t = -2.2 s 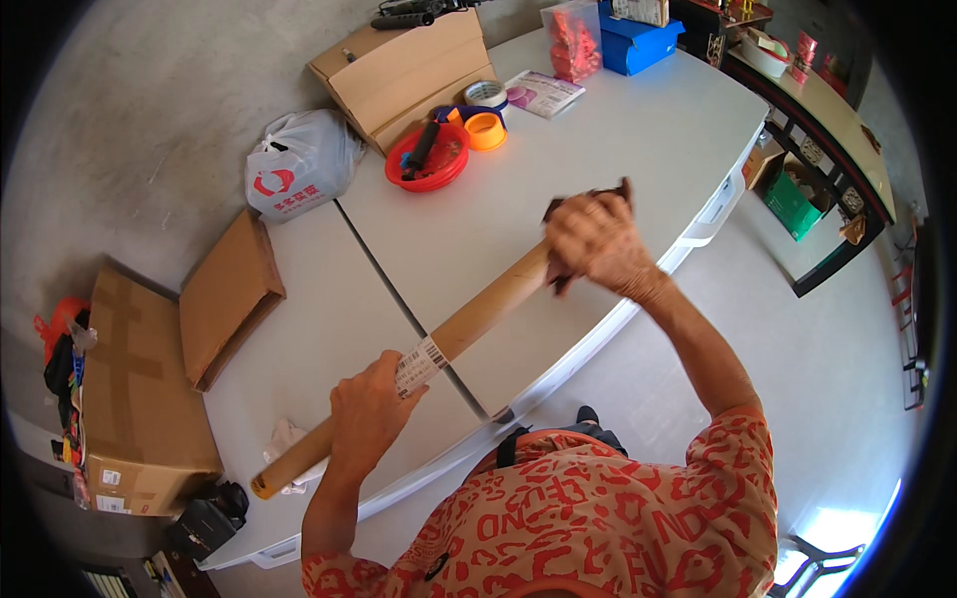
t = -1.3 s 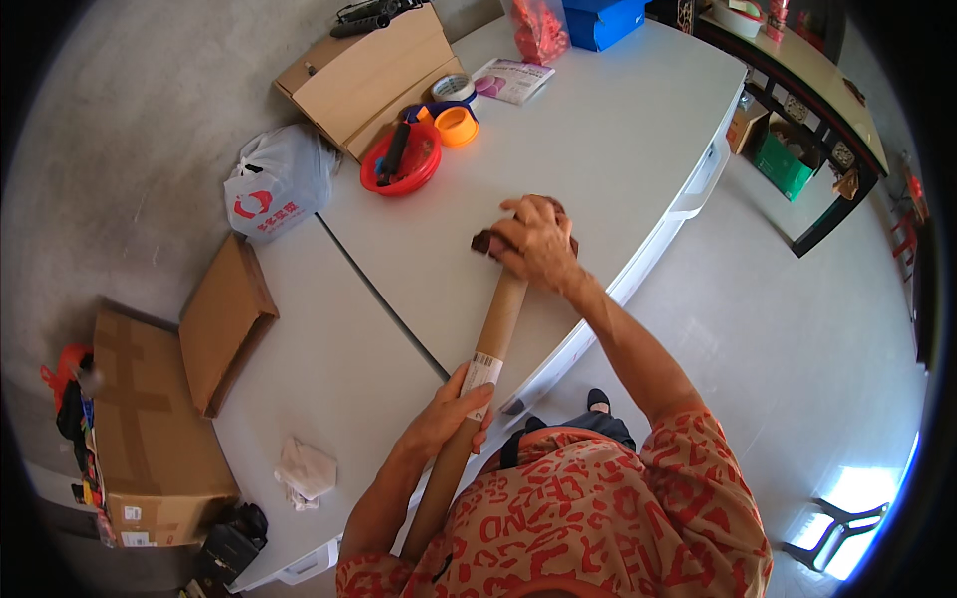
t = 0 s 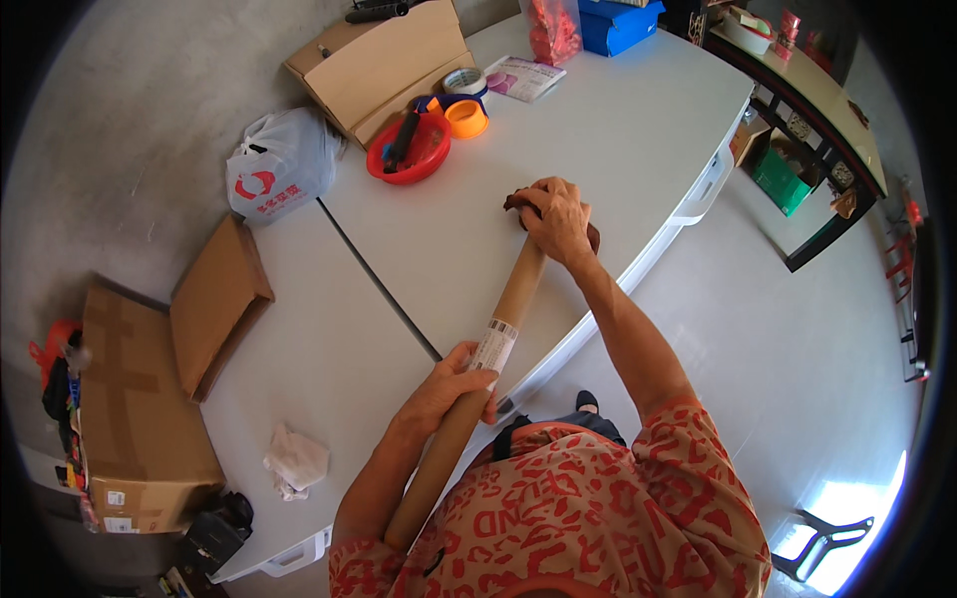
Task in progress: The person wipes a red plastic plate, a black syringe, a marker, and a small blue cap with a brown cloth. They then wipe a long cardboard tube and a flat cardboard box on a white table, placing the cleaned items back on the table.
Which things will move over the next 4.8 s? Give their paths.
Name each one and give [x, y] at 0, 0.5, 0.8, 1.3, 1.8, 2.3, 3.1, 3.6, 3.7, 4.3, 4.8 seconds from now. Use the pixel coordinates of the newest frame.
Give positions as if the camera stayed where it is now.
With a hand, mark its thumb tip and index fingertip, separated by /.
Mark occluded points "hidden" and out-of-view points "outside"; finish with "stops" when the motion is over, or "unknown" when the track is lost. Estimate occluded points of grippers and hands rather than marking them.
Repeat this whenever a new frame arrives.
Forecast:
long cardboard tube: [490, 354] [502, 375] [508, 375] [509, 384] [516, 381] [515, 376] [523, 375] [522, 388] [525, 376] [524, 374] [527, 364]
brown cloth: [547, 217] [537, 289] [571, 225] [533, 311] [578, 219] [551, 257] [588, 234] [526, 343] [547, 268] [551, 306] [552, 281]
left hand: [494, 375]/[496, 359] [511, 405]/[490, 365] [515, 405]/[492, 367] [518, 408]/[496, 376] [526, 410]/[499, 374] [529, 405]/[506, 377] [536, 401]/[505, 374] [536, 402]/[507, 374] [532, 401]/[507, 380] [531, 401]/[506, 375] [538, 394]/[513, 374]
right hand: [524, 215]/[513, 207] [514, 298]/[505, 293] [547, 223]/[543, 219] [498, 355]/[491, 354] [563, 220]/[555, 210] [548, 268]/[542, 251] [563, 232]/[560, 227] [508, 346]/[502, 338] [536, 278]/[526, 271] [513, 328]/[515, 323] [545, 284]/[534, 270]

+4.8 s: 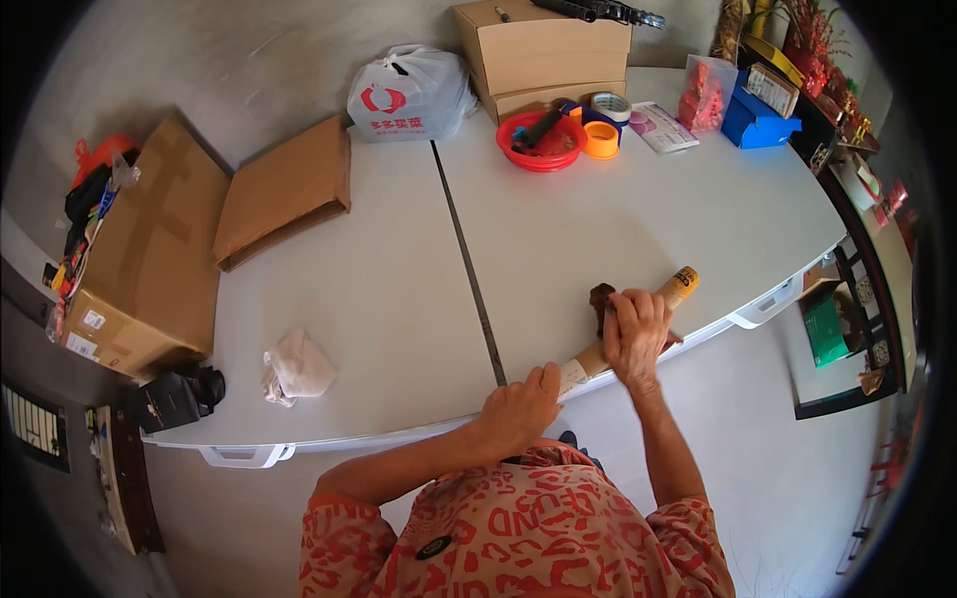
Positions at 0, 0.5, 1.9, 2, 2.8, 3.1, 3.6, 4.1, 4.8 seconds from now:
long cardboard tube: [562, 380] [548, 374] [478, 359] [474, 365] [458, 357] [432, 336] [422, 343] [419, 262] [427, 87]
brown cloth: [621, 317] [575, 311] [505, 305] [489, 320] [574, 258] [454, 335] [545, 293] [569, 312] [499, 242]
left hand: [559, 410]/[546, 382] [556, 393]/[558, 361] [481, 385]/[478, 328] [485, 393]/[484, 332] [455, 399]/[458, 337] [440, 369]/[427, 319] [416, 375]/[417, 323] [392, 271]/[415, 244] [458, 139]/[424, 109]
right hand: [613, 316]/[610, 301] [581, 332]/[580, 313] [501, 339]/[489, 317] [493, 341]/[481, 323] [562, 266]/[558, 248] [453, 370]/[440, 354] [566, 300]/[554, 270] [590, 325]/[588, 287] [502, 268]/[515, 230]

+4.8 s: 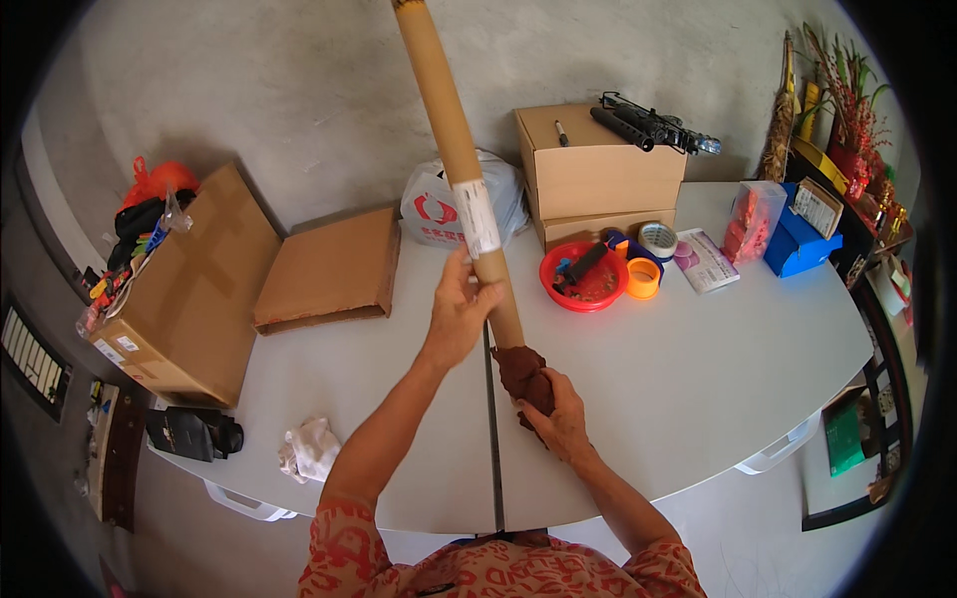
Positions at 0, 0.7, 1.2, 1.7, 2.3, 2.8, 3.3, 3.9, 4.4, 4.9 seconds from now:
long cardboard tube: [477, 218] [505, 156] [514, 154] [506, 158] [511, 154] [511, 159] [507, 163] [503, 177] [500, 185] [499, 215]
brown cloth: [525, 380] [528, 415] stops
left hand: [499, 287]/[472, 243] [526, 201]/[498, 169] [535, 213]/[523, 187] [521, 217]/[513, 207] [524, 218]/[498, 186] [514, 275]/[476, 243] [506, 279]/[486, 267] [507, 297]/[479, 275] [497, 301]/[464, 280] [509, 336]/[491, 327]
right hand: [524, 405]/[542, 371] [528, 426]/[538, 388] [524, 432]/[534, 391] [524, 433]/[532, 394] [523, 438]/[529, 396] stops

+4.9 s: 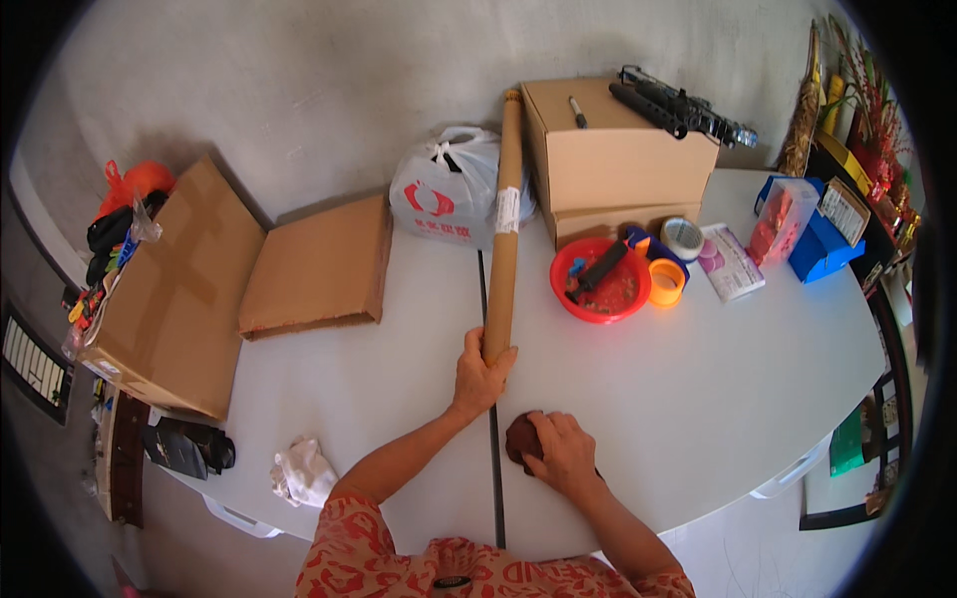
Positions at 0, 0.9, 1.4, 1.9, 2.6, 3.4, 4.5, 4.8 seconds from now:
long cardboard tube: [507, 211] [505, 248] [474, 228] [524, 87] [597, 83] [568, 101] stops
brown cloth: [528, 440] [521, 466] [525, 460] [528, 458] [523, 458] [522, 458] [405, 321] [411, 306]
left hand: [516, 349]/[495, 336] [511, 403]/[486, 381] [470, 391]/[444, 365] [437, 214]/[425, 176] [520, 169]/[511, 134] [509, 183]/[455, 138] [357, 490]/[342, 458] [337, 465]/[322, 434]
right hand: [530, 454]/[532, 418] [514, 473]/[504, 446] [516, 467]/[507, 440] [519, 466]/[514, 435] [510, 469]/[507, 437] [516, 471]/[508, 435] [402, 327]/[415, 288] [400, 307]/[410, 293]

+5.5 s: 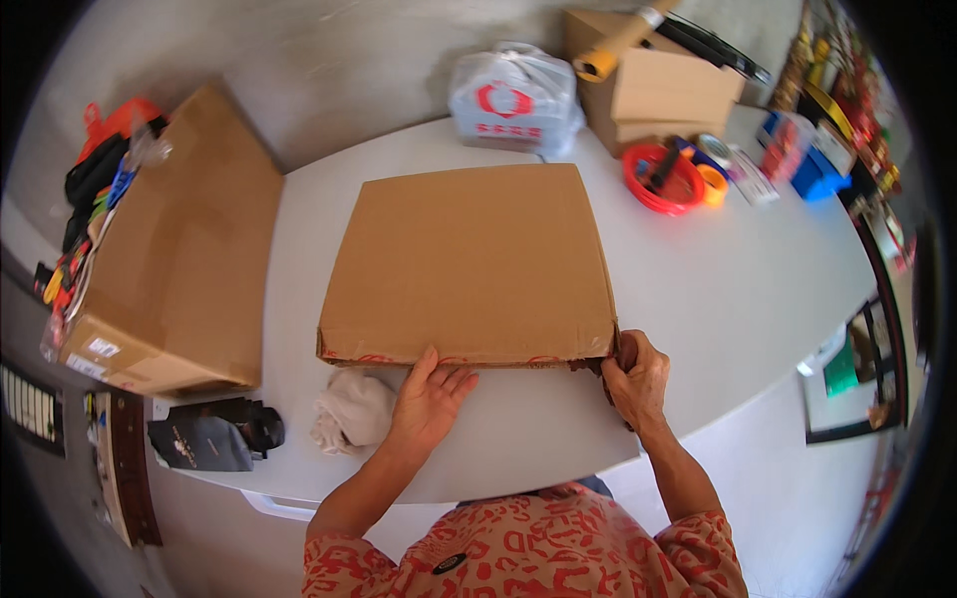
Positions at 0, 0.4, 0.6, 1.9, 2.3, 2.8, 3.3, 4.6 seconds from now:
brown cloth: [616, 374] [702, 430] [744, 439] [640, 325] [671, 259] [610, 254] [620, 323] [676, 250]
flat cardboard box: [471, 266] [583, 320] [588, 327] stops
left hand: [427, 347]/[445, 349] [558, 437]/[582, 452] [563, 457]/[565, 433] [536, 400]/[541, 340] [533, 407]/[543, 349] stops
right hand: [612, 355]/[619, 350] [696, 421]/[704, 409] [739, 421]/[742, 405] [637, 355]/[634, 320] [666, 271]/[671, 241] [598, 271]/[601, 235] [623, 351]/[622, 311] [668, 257]/[672, 224]

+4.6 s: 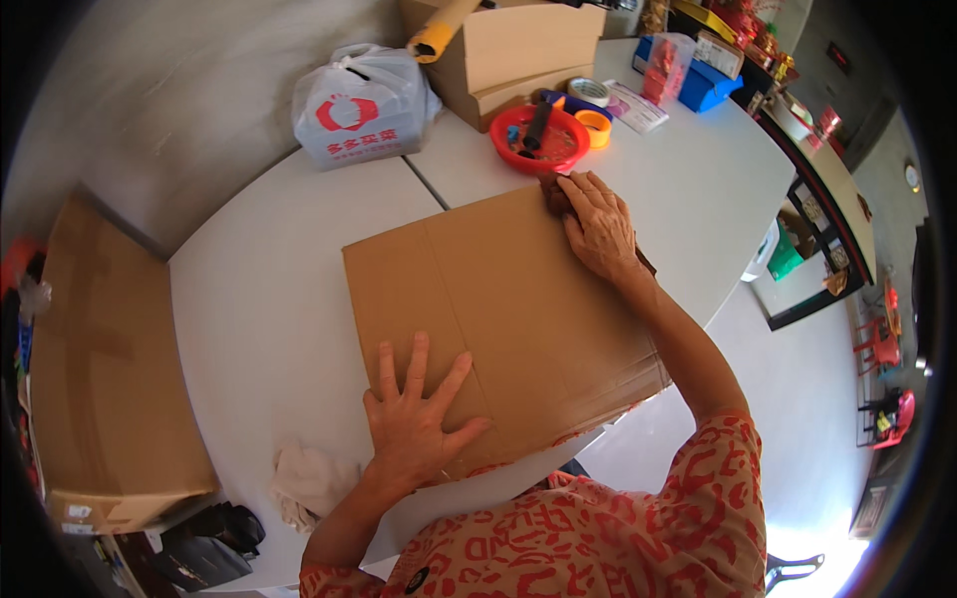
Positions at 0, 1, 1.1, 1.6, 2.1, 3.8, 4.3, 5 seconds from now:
brown cloth: [576, 209] [591, 193] [594, 191] [411, 325] [381, 254] [448, 395] [613, 251] [535, 316]
flat cardboard box: [498, 323] [498, 323] [498, 323] [498, 323] [498, 323] [498, 323] [509, 325] [531, 349]
left hand: [479, 424]/[463, 364] [481, 419]/[448, 352] [463, 405]/[394, 341] [445, 401]/[365, 350] [451, 402]/[370, 347] [358, 382]/[374, 343] [383, 366]/[366, 336] [414, 370]/[410, 348]
right hand: [569, 219]/[564, 184] [588, 197]/[585, 182] [591, 198]/[589, 178] [434, 352]/[398, 325] [372, 259]/[354, 234] [436, 413]/[410, 398] [633, 266]/[627, 236] [557, 326]/[541, 303]

